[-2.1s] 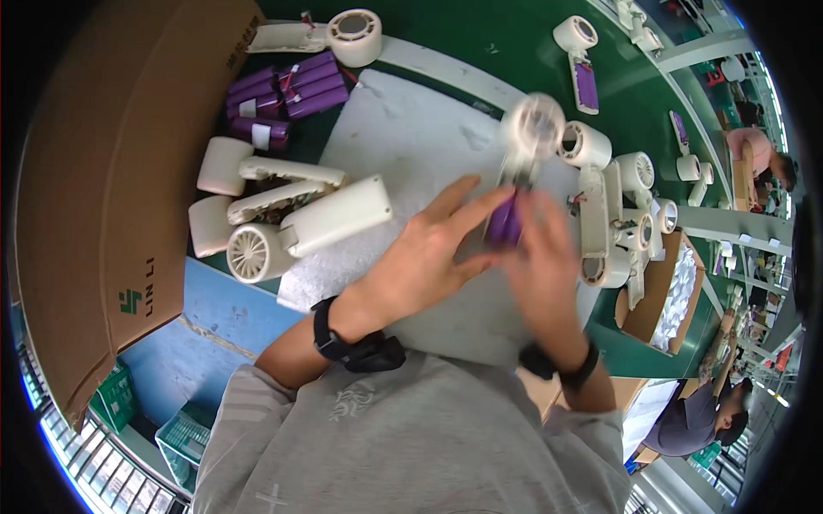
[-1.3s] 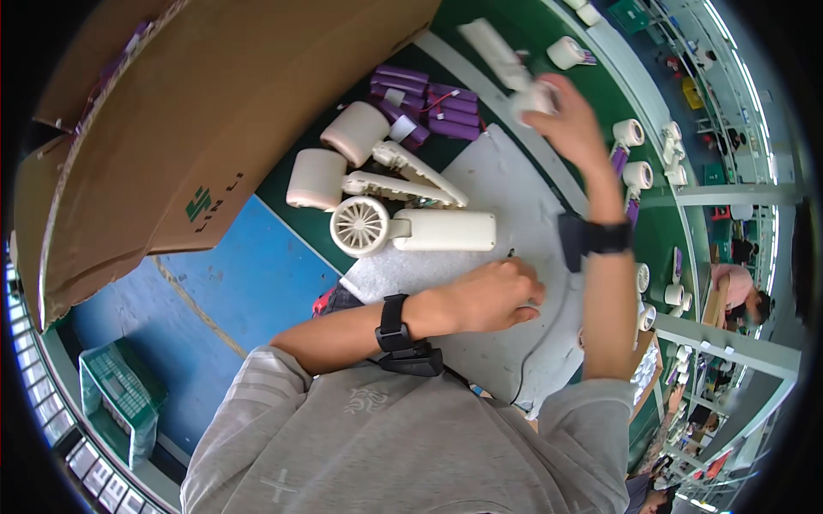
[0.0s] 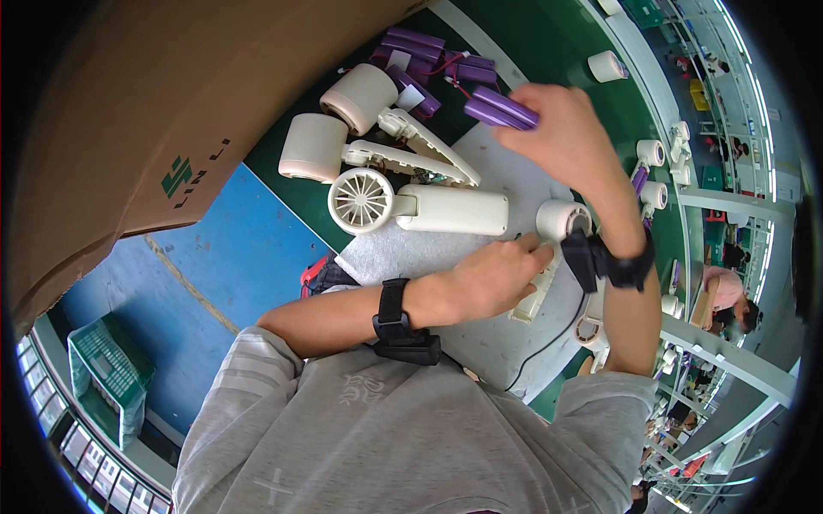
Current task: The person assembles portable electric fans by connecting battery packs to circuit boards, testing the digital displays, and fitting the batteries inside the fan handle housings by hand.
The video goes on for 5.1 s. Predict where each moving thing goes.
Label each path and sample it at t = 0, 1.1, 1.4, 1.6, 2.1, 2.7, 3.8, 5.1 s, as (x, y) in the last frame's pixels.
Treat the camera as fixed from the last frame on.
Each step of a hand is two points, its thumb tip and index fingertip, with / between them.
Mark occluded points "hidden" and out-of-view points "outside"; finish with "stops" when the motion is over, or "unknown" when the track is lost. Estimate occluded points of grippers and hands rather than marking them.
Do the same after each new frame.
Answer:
white fan housing with circuit board: (549, 257) (545, 276) stops
purple battery pack: (502, 111) (535, 313) (531, 314) (527, 314) (522, 315) (525, 314) (558, 314) (559, 306)
left hand: (526, 288)/(537, 263) (504, 303)/(520, 276) (501, 296)/(521, 274) (497, 295)/(522, 281) (489, 283)/(520, 290) (493, 286)/(525, 289) (532, 285)/(518, 281) (506, 291)/(525, 281)
right hand: (507, 134)/(517, 104) (515, 291)/(527, 283) (513, 295)/(525, 290) (511, 300)/(524, 292) (510, 297)/(522, 296) (512, 296)/(523, 293) (527, 296)/(536, 288) (530, 293)/(530, 290)

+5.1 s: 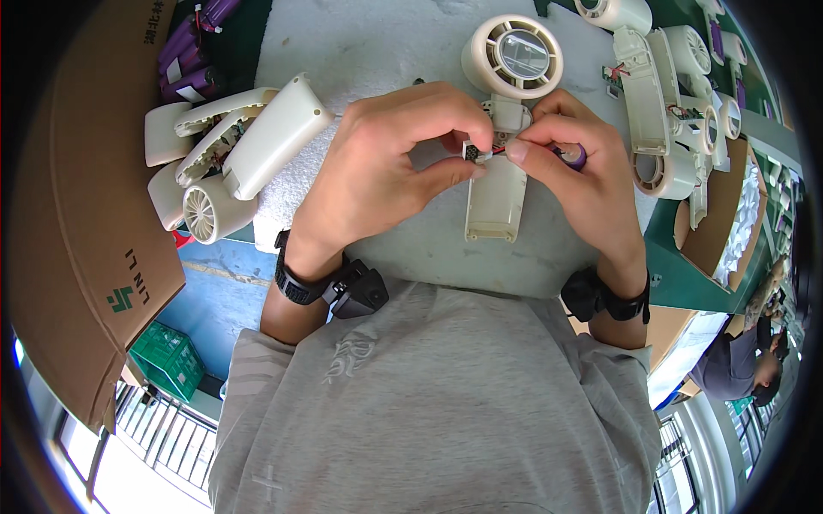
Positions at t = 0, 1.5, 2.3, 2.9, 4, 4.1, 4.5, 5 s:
purple battery pack: (570, 155) (554, 160) (568, 161) (561, 166) (570, 179) (562, 198) (558, 182) (550, 179)
left hand: (468, 169)/(479, 143) (465, 145)/(493, 121) (484, 156)/(500, 109) (484, 157)/(501, 118) (478, 155)/(523, 137) (478, 159)/(521, 135) (475, 159)/(513, 137) (472, 158)/(503, 138)
right hand: (511, 153)/(516, 147) (509, 150)/(520, 107) (513, 142)/(531, 120) (509, 148)/(523, 124) (527, 173)/(530, 134) (545, 190)/(545, 142) (567, 186)/(582, 170) (551, 199)/(560, 199)

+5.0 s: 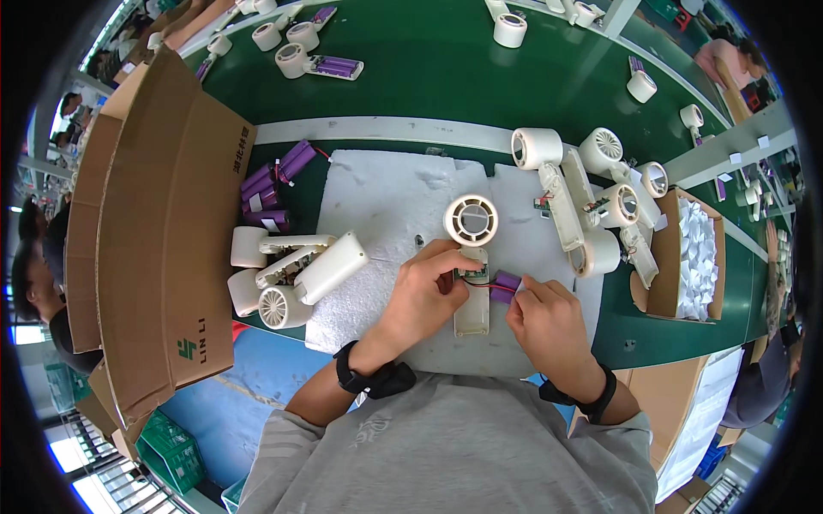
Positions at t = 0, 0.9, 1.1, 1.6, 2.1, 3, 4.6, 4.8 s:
purple battery pack: (508, 288) (510, 289) (520, 288) (515, 314) (501, 334) (478, 314) (476, 304) (477, 302)
left hand: (457, 284)/(475, 267) (457, 284)/(473, 265) (462, 283)/(477, 263) (456, 285)/(478, 261) (464, 289)/(477, 262) (467, 286)/(478, 264) (470, 306)/(480, 264) (470, 306)/(482, 264)
right hand: (518, 304)/(523, 302) (534, 301)/(536, 293) (698, 250)/(709, 239) (515, 331)/(495, 274) (510, 377)/(480, 301) (484, 346)/(484, 310) (494, 328)/(477, 274) (496, 329)/(482, 274)

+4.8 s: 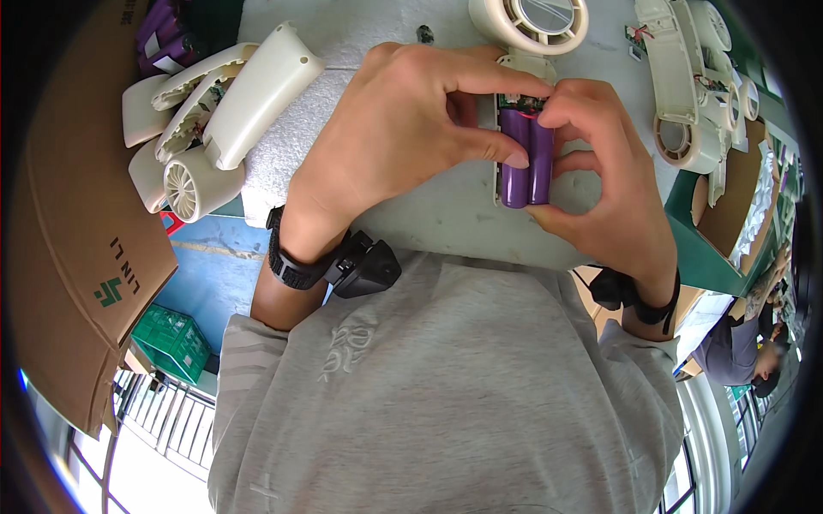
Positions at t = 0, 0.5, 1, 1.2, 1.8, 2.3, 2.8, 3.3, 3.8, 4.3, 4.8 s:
left hand: (504, 156)/(535, 93) (504, 156)/(534, 92) (504, 156)/(539, 95) (502, 155)/(540, 89) (508, 138)/(513, 24) (508, 141)/(525, 77) (514, 128)/(526, 78) (519, 138)/(533, 87) (526, 142)/(539, 93) (529, 141)/(538, 94) (536, 133)/(539, 70)
right hand: (536, 196)/(540, 111) (524, 192)/(532, 104) (521, 206)/(524, 128) (513, 204)/(520, 129) unknown

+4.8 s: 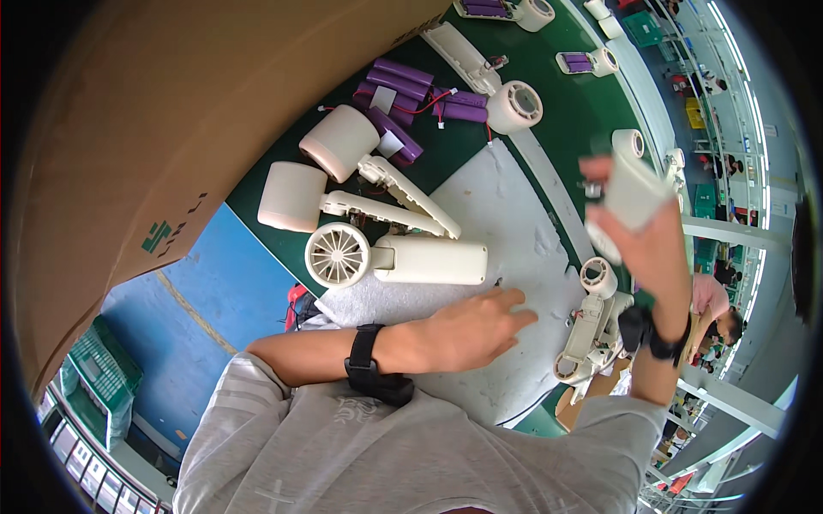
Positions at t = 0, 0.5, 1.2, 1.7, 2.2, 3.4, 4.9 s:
white fan housing with circuit board: (626, 206) (527, 320) (523, 324) stops
purple battery pack: (393, 136) (393, 136) (397, 141) (562, 383) (525, 359) (505, 359) (516, 360)
left hand: (510, 349)/(529, 322) (518, 337)/(534, 305) (498, 343)/(506, 327) (496, 340)/(507, 328) (486, 337)/(505, 322) (487, 341)/(508, 336) (490, 333)/(522, 319)
right hand: (595, 219)/(587, 174) (564, 321)/(555, 305) (469, 93)/(469, 84) (613, 346)/(606, 334) (507, 340)/(523, 340) (494, 339)/(508, 339) (498, 343)/(502, 338)

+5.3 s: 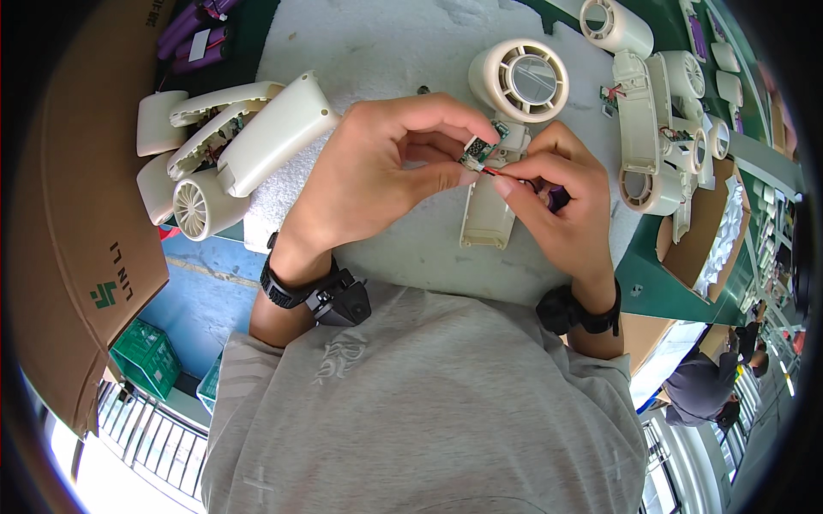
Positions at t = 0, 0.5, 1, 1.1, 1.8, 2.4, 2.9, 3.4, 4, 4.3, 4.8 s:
purple battery pack: (554, 197) (551, 195) (550, 191) (550, 190) (557, 188) (557, 187) (565, 194) (566, 191) (568, 191) (569, 189) (561, 192)
left hand: (469, 172)/(493, 140) (461, 174)/(503, 133) (457, 170)/(494, 139) (458, 169)/(492, 140) (467, 169)/(500, 146) (464, 169)/(498, 148) (471, 174)/(506, 140) (473, 163)/(507, 131) (471, 160)/(502, 128) (470, 157)/(504, 130) (478, 163)/(518, 149)
right hand: (499, 184)/(501, 173) (501, 175)/(513, 144) (496, 174)/(518, 132) (495, 174)/(519, 132) (504, 176)/(517, 129) (505, 175)/(515, 133) (518, 174)/(525, 148) (520, 168)/(525, 144) (523, 163)/(529, 140) (522, 163)/(528, 141) (516, 196)/(549, 116)

